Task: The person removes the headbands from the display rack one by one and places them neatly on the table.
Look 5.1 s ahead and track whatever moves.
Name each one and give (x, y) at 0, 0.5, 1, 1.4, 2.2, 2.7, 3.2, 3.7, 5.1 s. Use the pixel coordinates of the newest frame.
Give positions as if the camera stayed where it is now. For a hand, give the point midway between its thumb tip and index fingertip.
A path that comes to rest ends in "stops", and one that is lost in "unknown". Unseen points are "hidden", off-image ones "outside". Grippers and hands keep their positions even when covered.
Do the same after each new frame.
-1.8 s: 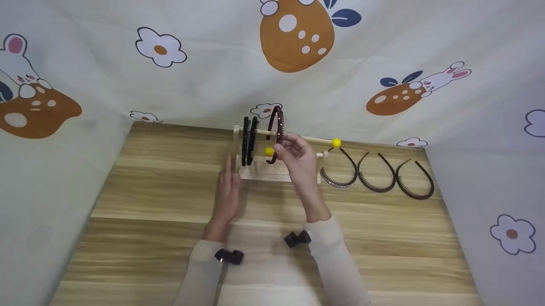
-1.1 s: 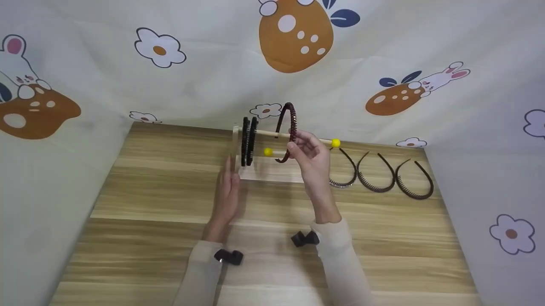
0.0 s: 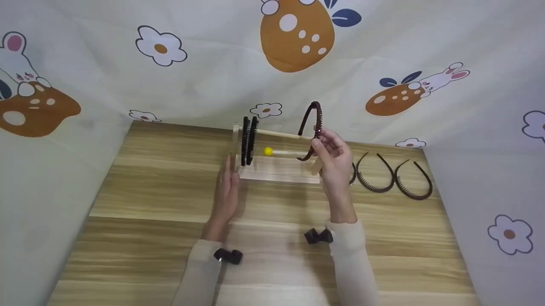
reddish-brown toothed headband: (313, 130) (324, 131) (332, 134) (338, 137) (351, 141) (354, 148) (359, 153) (362, 158) (365, 176)
right hand: (310, 138) (321, 139) (331, 142) (335, 143) (348, 149) (351, 157) (354, 165) (358, 176) (366, 196)

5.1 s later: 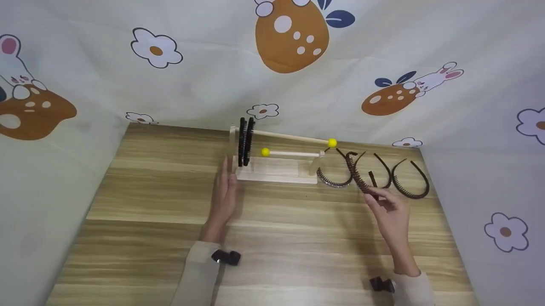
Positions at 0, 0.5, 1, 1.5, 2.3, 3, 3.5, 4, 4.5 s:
reddish-brown toothed headband: (362, 176) (353, 181) (345, 189) (340, 199) (336, 210) stops
right hand: (363, 195) (352, 207) (347, 216) (344, 224) (341, 236) (339, 239) (340, 239) (338, 235) (332, 223)

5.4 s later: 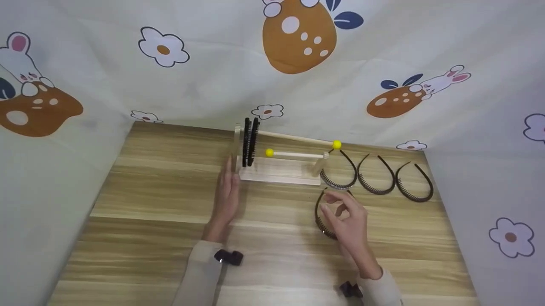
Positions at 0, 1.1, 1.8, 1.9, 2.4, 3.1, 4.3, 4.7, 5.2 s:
right hand: (320, 201) (296, 174) (276, 161) (274, 160) (264, 155) (249, 152) (251, 156) (255, 153) (260, 151)

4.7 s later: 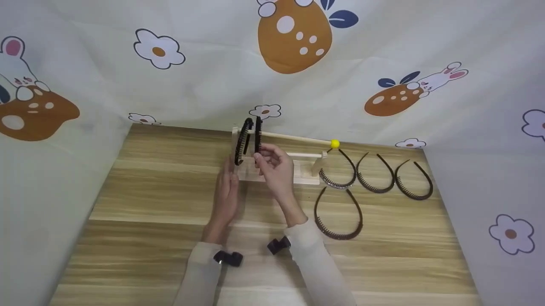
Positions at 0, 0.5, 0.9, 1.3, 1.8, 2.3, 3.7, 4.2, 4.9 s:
black toothed headband: (258, 140) (261, 138) (266, 135) (269, 134) (275, 132) (285, 133) (316, 133) (329, 134) (343, 134)
right hand: (253, 154) (258, 152) (263, 149) (268, 147) (276, 145) (286, 146) (319, 145) (332, 146) (346, 147)

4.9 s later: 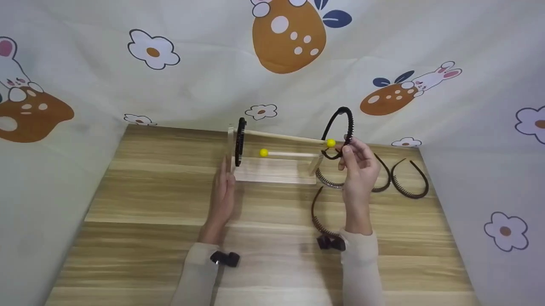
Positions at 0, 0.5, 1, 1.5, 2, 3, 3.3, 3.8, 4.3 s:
black toothed headband: (338, 133) (345, 135) (350, 138) (360, 144) (360, 157) (371, 181) (372, 188) (377, 197) (383, 204)
right hand: (342, 146) (348, 148) (350, 150) (358, 158) (359, 174) (377, 203) (380, 212) (384, 223) (390, 231)

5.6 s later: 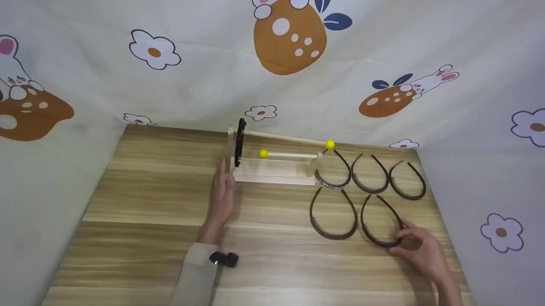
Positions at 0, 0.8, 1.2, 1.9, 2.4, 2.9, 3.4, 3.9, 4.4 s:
right hand: (390, 246) (387, 246) (386, 244) (387, 238) (387, 229) (373, 223) (359, 214) (346, 206) (335, 195)

